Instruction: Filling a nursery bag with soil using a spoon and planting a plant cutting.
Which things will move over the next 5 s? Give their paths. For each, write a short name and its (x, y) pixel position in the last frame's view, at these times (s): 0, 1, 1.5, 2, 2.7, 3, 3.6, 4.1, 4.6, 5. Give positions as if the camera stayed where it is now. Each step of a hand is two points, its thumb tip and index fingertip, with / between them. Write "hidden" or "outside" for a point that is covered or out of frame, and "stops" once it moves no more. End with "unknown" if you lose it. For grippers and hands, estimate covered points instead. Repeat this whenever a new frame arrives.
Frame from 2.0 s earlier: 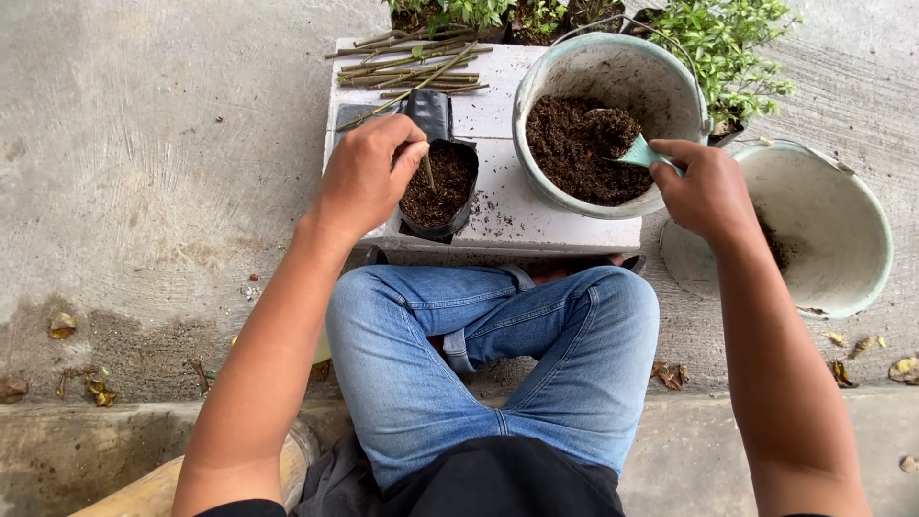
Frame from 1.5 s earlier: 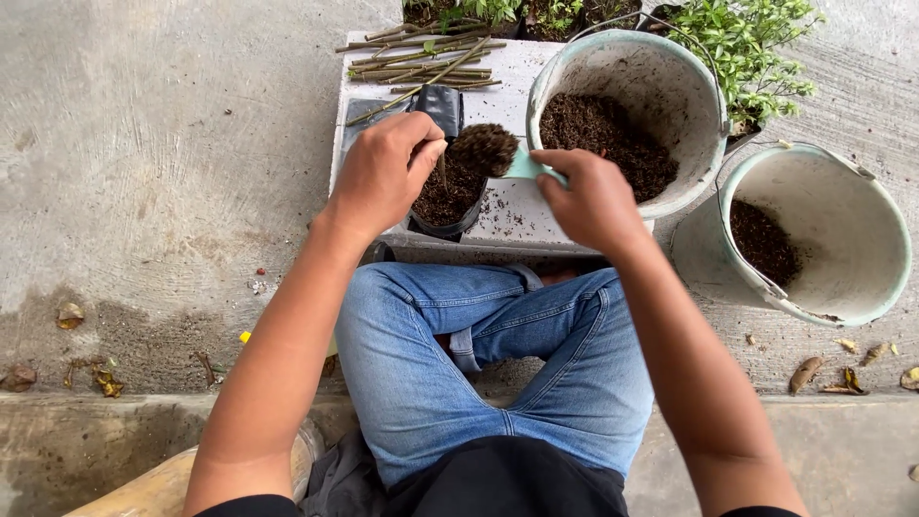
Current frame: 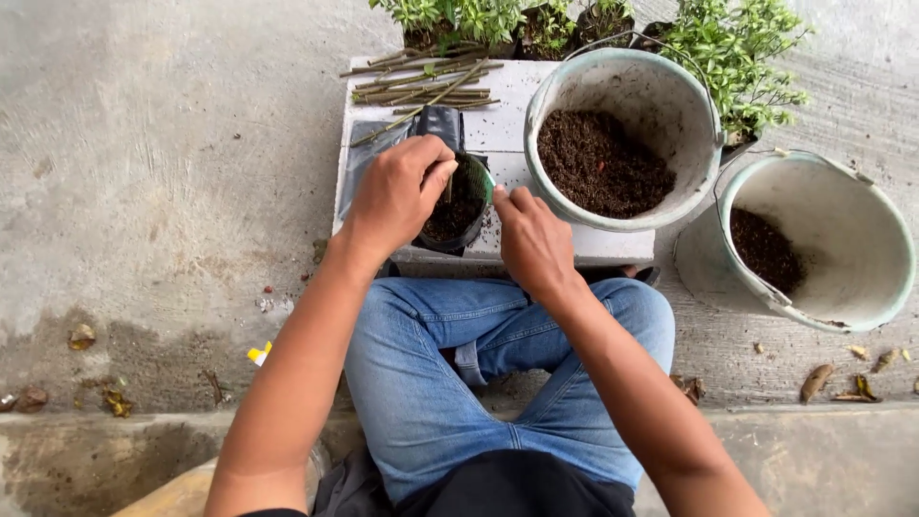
teal plastic spoon: (485, 184) (469, 195) (480, 183) (495, 163) (471, 189) (471, 190) (470, 207) (491, 174) (481, 161) (458, 171)
right hand: (514, 216)/(499, 193) (508, 203)/(485, 200) (518, 195)/(496, 192) (547, 167)/(521, 169) (510, 199)/(491, 189) (518, 202)/(489, 190) (509, 196)/(506, 201) (527, 169)/(513, 174) (517, 153)/(501, 156) (489, 157)/(476, 163)

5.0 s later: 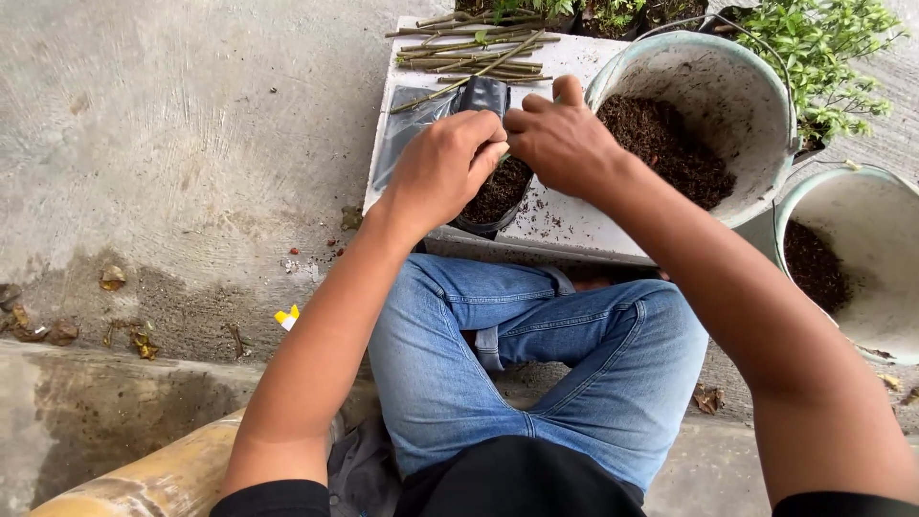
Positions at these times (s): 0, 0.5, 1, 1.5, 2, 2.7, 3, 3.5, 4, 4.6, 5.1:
teal plastic spoon: (504, 155) (507, 151) (511, 148) (515, 142) (528, 154) (534, 147) (538, 152) (530, 173) (550, 162) (511, 187) (508, 195)
right hand: (539, 143)/(525, 148) (527, 141)/(517, 145) (546, 147)/(530, 141) (545, 148)/(535, 138) (571, 150)/(561, 156) (578, 153)/(554, 148) (581, 159)/(553, 151) (572, 173)/(549, 167) (597, 170)/(574, 154) (550, 203)/(530, 185) (549, 212)/(534, 188)

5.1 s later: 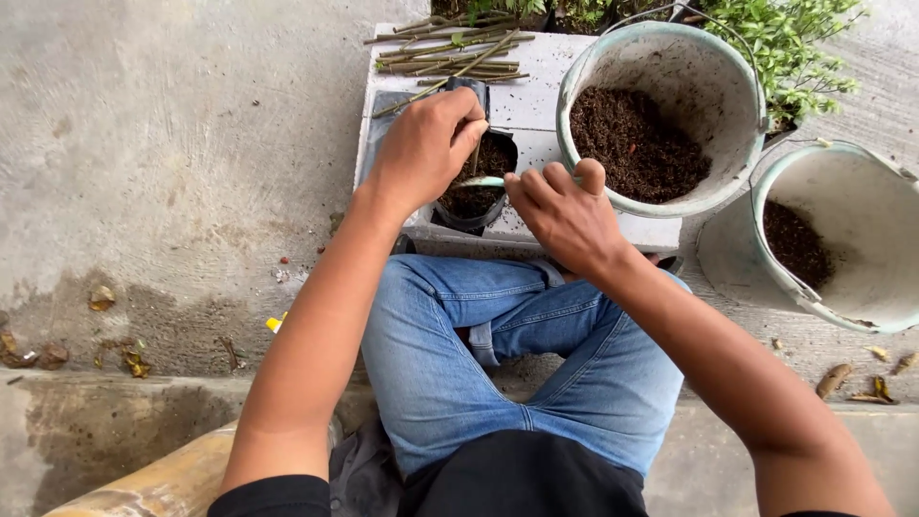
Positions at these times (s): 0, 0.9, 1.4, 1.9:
right hand: (529, 196)/(513, 174) (526, 215)/(497, 175) (503, 225)/(486, 188) (519, 238)/(506, 201)

